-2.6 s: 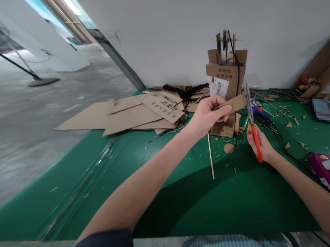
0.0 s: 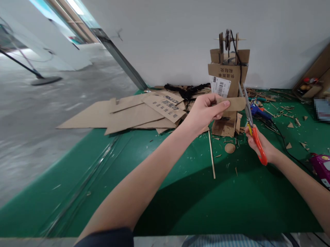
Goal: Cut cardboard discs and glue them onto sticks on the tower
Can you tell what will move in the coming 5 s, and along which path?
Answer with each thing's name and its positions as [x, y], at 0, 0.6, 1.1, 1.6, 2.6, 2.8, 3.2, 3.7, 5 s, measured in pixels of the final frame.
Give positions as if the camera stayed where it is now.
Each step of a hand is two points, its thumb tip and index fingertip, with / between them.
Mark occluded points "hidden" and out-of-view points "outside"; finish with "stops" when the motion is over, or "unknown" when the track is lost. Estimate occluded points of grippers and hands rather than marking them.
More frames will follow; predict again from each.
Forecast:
left hand: [235, 103]/[222, 109] [233, 102]/[222, 108] [232, 102]/[220, 106] [230, 101]/[223, 106] [232, 104]/[227, 108] [233, 103]/[227, 108] [231, 103]/[224, 109] [229, 102]/[226, 106] [243, 108]/[238, 116]

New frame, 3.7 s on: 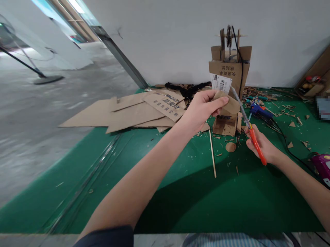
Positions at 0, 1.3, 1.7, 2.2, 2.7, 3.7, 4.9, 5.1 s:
small brown cardboard piece: [227, 102] [230, 98] [230, 97] [231, 97] [230, 96] [227, 98] [227, 100] [228, 101]
left hand: [230, 100]/[227, 104] [244, 106]/[239, 114] [243, 107]/[236, 117] [241, 109]/[237, 119] [240, 106]/[235, 117] [241, 105]/[237, 117] [243, 106]/[237, 121] [243, 108]/[237, 122]

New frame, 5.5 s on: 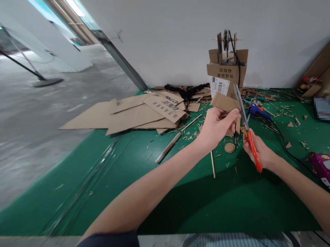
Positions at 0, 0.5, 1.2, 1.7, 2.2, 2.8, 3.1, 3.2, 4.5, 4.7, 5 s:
orange and yellow scissors: [247, 130] [247, 129] [247, 129] hidden hidden [247, 130] hidden hidden [274, 114] [256, 124] [249, 128]
small brown cardboard piece: [225, 103] [225, 100] [225, 102] [225, 100] [225, 101] [224, 101] [224, 100] [224, 100] [242, 106] [232, 93] [235, 95]
left hand: [241, 110]/[235, 124] [238, 108]/[234, 120] [239, 107]/[234, 120] [244, 107]/[233, 124] [244, 108]/[234, 123] [244, 107]/[232, 123] [244, 107]/[231, 122] [243, 107]/[230, 122] [242, 116]/[236, 125] [236, 101]/[229, 113] [240, 104]/[231, 117]

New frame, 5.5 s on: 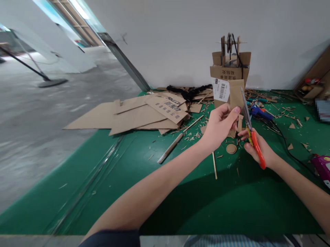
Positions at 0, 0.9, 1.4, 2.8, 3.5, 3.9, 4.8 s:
right hand: [241, 145]/[240, 136] [239, 143]/[241, 137] [240, 141]/[241, 137] [242, 138]/[252, 144] [241, 139]/[252, 143] [243, 141]/[241, 137] [243, 139]/[244, 140]

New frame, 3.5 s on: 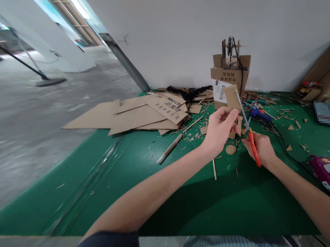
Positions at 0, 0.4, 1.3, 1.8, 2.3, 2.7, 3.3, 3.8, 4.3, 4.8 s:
small brown cardboard piece: [233, 101] [234, 99] [236, 100] [237, 100] [238, 100] [236, 101] [236, 98] [237, 100] [240, 99] [243, 99]
left hand: [238, 109]/[235, 119] [237, 108]/[232, 119] [238, 109]/[231, 120] [240, 109]/[235, 118] [239, 109]/[237, 115] [236, 109]/[235, 115] [235, 106]/[233, 112] [237, 107]/[235, 114] [239, 109]/[238, 116] [240, 110]/[240, 115]
right hand: [241, 139]/[251, 144] [243, 142]/[240, 138] [243, 140]/[244, 141] [241, 140]/[251, 146] [241, 139]/[250, 145] [242, 141]/[243, 143] [244, 145]/[240, 139] [245, 145]/[239, 139] [244, 140]/[244, 144] [242, 139]/[254, 146]

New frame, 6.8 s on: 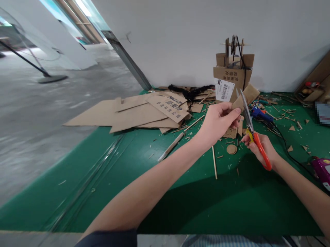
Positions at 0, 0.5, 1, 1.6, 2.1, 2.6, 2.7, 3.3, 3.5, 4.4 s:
small brown cardboard piece: [245, 99] [247, 99] [246, 100] [245, 99] [248, 103] [248, 102] [248, 102] [250, 109] [251, 111] [243, 114]
right hand: [248, 143]/[245, 145] [244, 139]/[252, 147] [244, 139]/[253, 147] [245, 144]/[243, 144] [245, 142]/[247, 148] [244, 141]/[247, 146] [244, 141]/[247, 145] [243, 145]/[245, 142] [244, 144]/[247, 143] [242, 144]/[245, 141]

